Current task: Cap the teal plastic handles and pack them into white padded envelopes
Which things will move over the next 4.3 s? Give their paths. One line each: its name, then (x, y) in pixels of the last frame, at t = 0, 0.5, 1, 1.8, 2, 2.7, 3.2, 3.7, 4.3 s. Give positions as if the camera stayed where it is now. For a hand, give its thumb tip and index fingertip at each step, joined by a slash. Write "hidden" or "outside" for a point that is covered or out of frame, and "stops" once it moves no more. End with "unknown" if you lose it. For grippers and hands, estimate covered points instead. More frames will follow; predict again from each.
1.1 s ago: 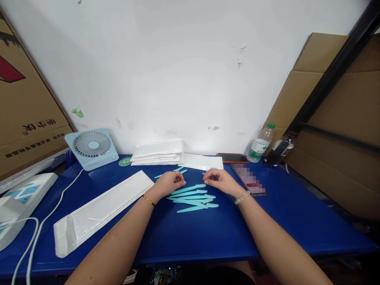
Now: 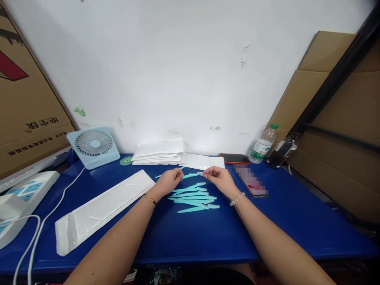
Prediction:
bunch of teal plastic handles: (195, 199) (195, 199) (195, 199) (195, 199) (195, 199) (196, 196) (196, 194) (191, 182) (191, 198)
teal plastic handle: (177, 170) (173, 171) (178, 173) (190, 176) (191, 178) hidden hidden hidden hidden
left hand: (183, 175)/(182, 180) (175, 175)/(174, 169) (171, 172)/(171, 176) (183, 175)/(183, 180) (185, 177)/(186, 181) (189, 201)/(191, 190) (195, 196)/(194, 192) (201, 184)/(203, 182) (205, 210)/(201, 205)
right hand: (204, 175)/(204, 174) (219, 171)/(216, 170) (225, 174)/(219, 166) (206, 175)/(205, 175) (203, 177)/(203, 178) (202, 206)/(196, 190) (202, 196)/(197, 190) (187, 174)/(179, 161) (188, 193)/(184, 188)

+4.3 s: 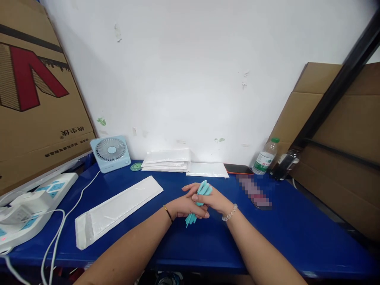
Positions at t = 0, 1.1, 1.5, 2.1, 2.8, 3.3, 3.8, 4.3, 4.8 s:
white padded envelope: (119, 210) (177, 176) (189, 188) (205, 182) (186, 176) (186, 183) (166, 154) (174, 154) (174, 154)
white padded envelope: (207, 169) (207, 169) (207, 169) (207, 169) (207, 169) (207, 169) (207, 169) (204, 177) (197, 206)
bunch of teal plastic handles: (198, 202) (216, 182) (222, 183) (248, 162) hidden hidden hidden hidden hidden
left hand: (210, 216)/(206, 212) (158, 172)/(151, 170) (191, 204)/(194, 167) (213, 196)/(206, 172) (200, 193)/(179, 160) (183, 197)/(192, 176) (152, 170)/(143, 158) (172, 183)/(164, 169) (192, 217)/(192, 185)
right hand: (196, 198)/(192, 194) (205, 178)/(208, 179) (211, 182)/(216, 183) (251, 147)/(242, 156) (195, 172)/(202, 147) (193, 182)/(187, 168) (185, 144)/(186, 148) (203, 185)/(203, 174) (209, 188)/(210, 176)

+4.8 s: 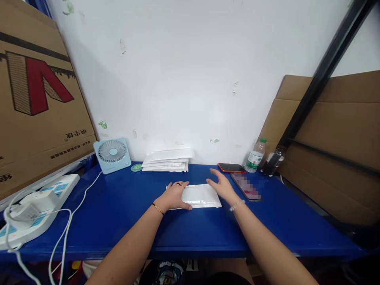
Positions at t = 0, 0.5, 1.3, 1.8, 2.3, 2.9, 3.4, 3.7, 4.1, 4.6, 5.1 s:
white padded envelope: (196, 196) (197, 194) (192, 182) (158, 175) (148, 183) (133, 193) stops
teal plastic handle: hidden hidden hidden (191, 194) (191, 194) (188, 183) (195, 175) (189, 178) (193, 176) hidden hidden
teal plastic handle: hidden hidden hidden hidden (195, 193) (195, 193) (195, 193) (195, 193) (193, 185) (195, 173) hidden
left hand: (192, 210)/(191, 182) (189, 206)/(192, 185) (180, 179)/(188, 168) (139, 174)/(151, 161) unknown
right hand: (206, 183)/(206, 173) (211, 185)/(212, 177) (211, 177)/(207, 177) (208, 182)/(204, 184) (209, 182)/(205, 184) (202, 199)/(198, 181) (203, 171)/(202, 172) (208, 177)/(207, 178) (207, 174)/(204, 177) (209, 174)/(208, 174) (210, 183)/(210, 183)

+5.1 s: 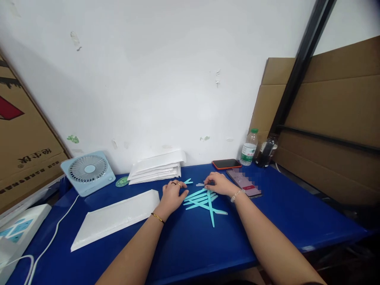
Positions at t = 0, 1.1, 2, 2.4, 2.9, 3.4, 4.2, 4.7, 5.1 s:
teal plastic handle: (210, 208) (197, 194) hidden hidden hidden hidden hidden hidden hidden
teal plastic handle: hidden (203, 210) (205, 199) (196, 192) hidden hidden hidden hidden hidden
teal plastic handle: hidden hidden (198, 205) (198, 205) (193, 205) (182, 184) hidden hidden hidden
teal plastic handle: hidden hidden (200, 208) (200, 208) (200, 208) (200, 208) (188, 190) hidden hidden
teal plastic handle: (213, 210) (213, 210) (213, 210) (213, 210) (213, 210) (213, 210) (213, 210) (200, 212) (188, 187)
left hand: (187, 190)/(186, 188) (192, 194)/(192, 194) (202, 206)/(198, 202) (189, 194)/(187, 197) (189, 194)/(187, 193) (180, 186)/(180, 187) (185, 189)/(183, 193) (199, 209)/(196, 207) (184, 190)/(184, 193)
right hand: (206, 187)/(206, 186) (211, 195)/(211, 194) (211, 201)/(214, 198) (206, 192)/(214, 198) (211, 205)/(211, 201) (209, 187)/(211, 187) (208, 190)/(210, 190) (215, 214)/(214, 210) (211, 187)/(213, 188)

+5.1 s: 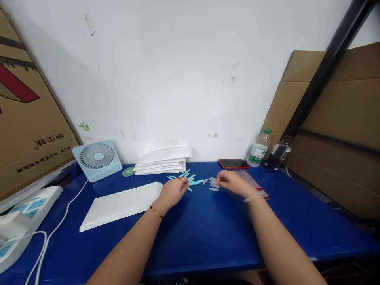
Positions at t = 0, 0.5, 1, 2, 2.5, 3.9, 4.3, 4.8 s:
teal plastic handle: (195, 183) (194, 180) (196, 181) (197, 207) stops
teal plastic handle: hidden hidden hidden (186, 187) (182, 188) (192, 198) stops
left hand: (189, 185)/(189, 188) (191, 181)/(193, 188) (192, 182)/(194, 190) (186, 187)/(187, 186) (179, 188)/(180, 185) (176, 190)/(173, 187) (170, 185)/(171, 184) (178, 183)/(179, 184)
right hand: (217, 185)/(218, 186) (212, 174)/(211, 173) (209, 174)/(209, 176) (214, 191)/(213, 192) (207, 185)/(204, 185) (217, 186)/(215, 187) (210, 181)/(208, 182) (207, 177)/(207, 178)

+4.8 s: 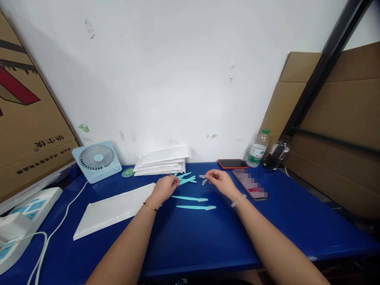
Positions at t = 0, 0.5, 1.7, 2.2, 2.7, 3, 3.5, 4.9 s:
teal plastic handle: (182, 177) (190, 184) (192, 191) (191, 195) stops
teal plastic handle: hidden hidden hidden (187, 184) (191, 178) (191, 178) (193, 181) (196, 193)
small clear plastic cap: (202, 177) (200, 180) (199, 190) hidden hidden hidden hidden hidden
left hand: (177, 183)/(178, 185) (182, 185)/(182, 188) (187, 191)/(186, 193) (182, 185)/(183, 184) (186, 180)/(186, 182) (187, 181)/(187, 182) (189, 183)/(189, 185) (191, 180)/(191, 184)
right hand: (206, 177)/(206, 178) (205, 179)/(203, 181) (201, 187)/(201, 190) (207, 184)/(206, 185) (207, 175)/(206, 174) (208, 173)/(206, 174) (203, 179)/(203, 181) (204, 174)/(207, 174)

